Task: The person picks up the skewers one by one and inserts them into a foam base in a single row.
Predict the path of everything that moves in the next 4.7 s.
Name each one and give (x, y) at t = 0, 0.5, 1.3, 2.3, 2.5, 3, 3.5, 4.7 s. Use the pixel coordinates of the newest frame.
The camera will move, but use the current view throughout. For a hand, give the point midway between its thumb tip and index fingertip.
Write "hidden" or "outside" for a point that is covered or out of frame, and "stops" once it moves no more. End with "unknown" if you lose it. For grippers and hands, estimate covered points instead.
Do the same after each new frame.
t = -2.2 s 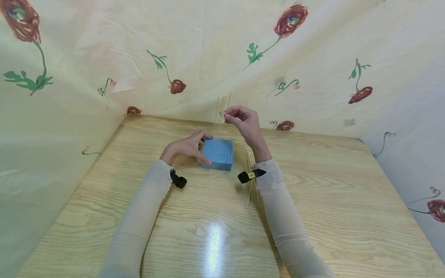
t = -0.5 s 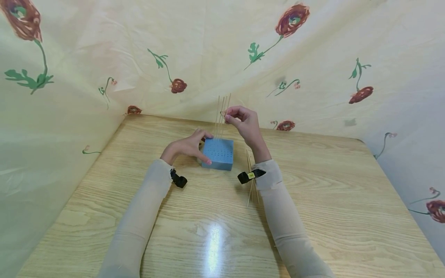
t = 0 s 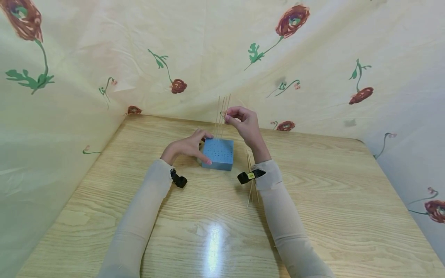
thin wooden skewer: (252, 182) (252, 182) (252, 182) (252, 182) (252, 182) (252, 182) (252, 182) (267, 173)
thin wooden skewer: hidden hidden hidden (252, 178) (252, 178) (252, 178) (252, 178) (267, 174)
right hand: (232, 116) (233, 116) (233, 118) (235, 123) (239, 127) (256, 150) (265, 169) (269, 170)

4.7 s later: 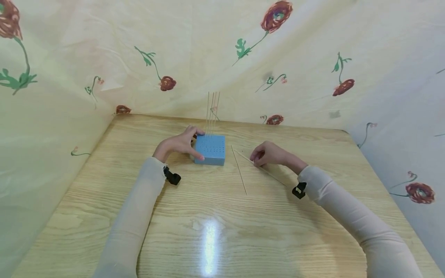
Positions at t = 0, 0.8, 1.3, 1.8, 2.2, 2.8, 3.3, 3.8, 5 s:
thin wooden skewer: (258, 166) (261, 169) (262, 166) (262, 164) (262, 164) (264, 163) (264, 162) (264, 162) (264, 153)
right hand: (260, 163) (261, 163) (261, 162) (261, 163) (261, 161) (261, 161) (262, 161) (265, 161) (267, 150)

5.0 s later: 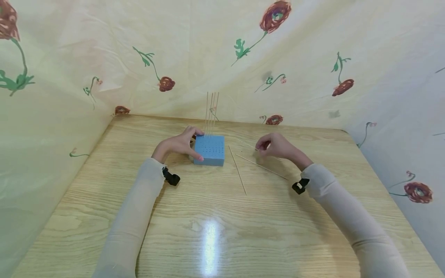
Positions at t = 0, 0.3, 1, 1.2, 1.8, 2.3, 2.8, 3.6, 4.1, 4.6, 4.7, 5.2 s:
thin wooden skewer: (263, 154) (258, 145) (253, 130) (249, 123) (244, 107) (238, 104) (233, 104) (222, 109) (221, 111) stops
right hand: (267, 151) (264, 145) (260, 129) (257, 126) (250, 115) (244, 111) (237, 110) (227, 114) stops

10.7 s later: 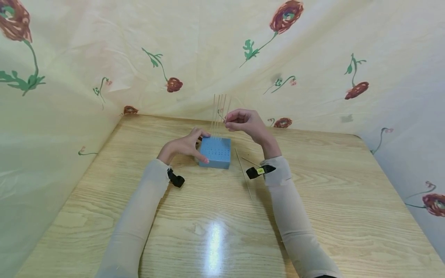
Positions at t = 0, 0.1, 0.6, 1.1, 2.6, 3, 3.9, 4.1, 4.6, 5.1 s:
right hand: (234, 123) (234, 123) (243, 128) (256, 143) (272, 169) stops

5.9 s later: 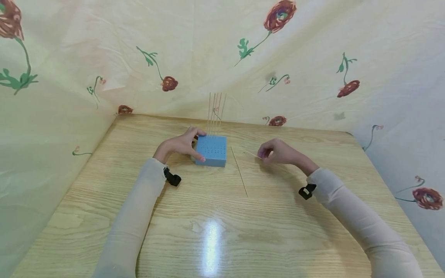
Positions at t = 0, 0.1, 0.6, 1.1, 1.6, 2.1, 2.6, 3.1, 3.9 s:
thin wooden skewer: (268, 161) (267, 160) (263, 154) (257, 146) (254, 141) (246, 127) (241, 122) (238, 115) (233, 112)
right hand: (269, 159) (269, 158) (268, 153) (265, 147) (261, 139) (253, 131) (247, 123) (245, 118) (241, 114)

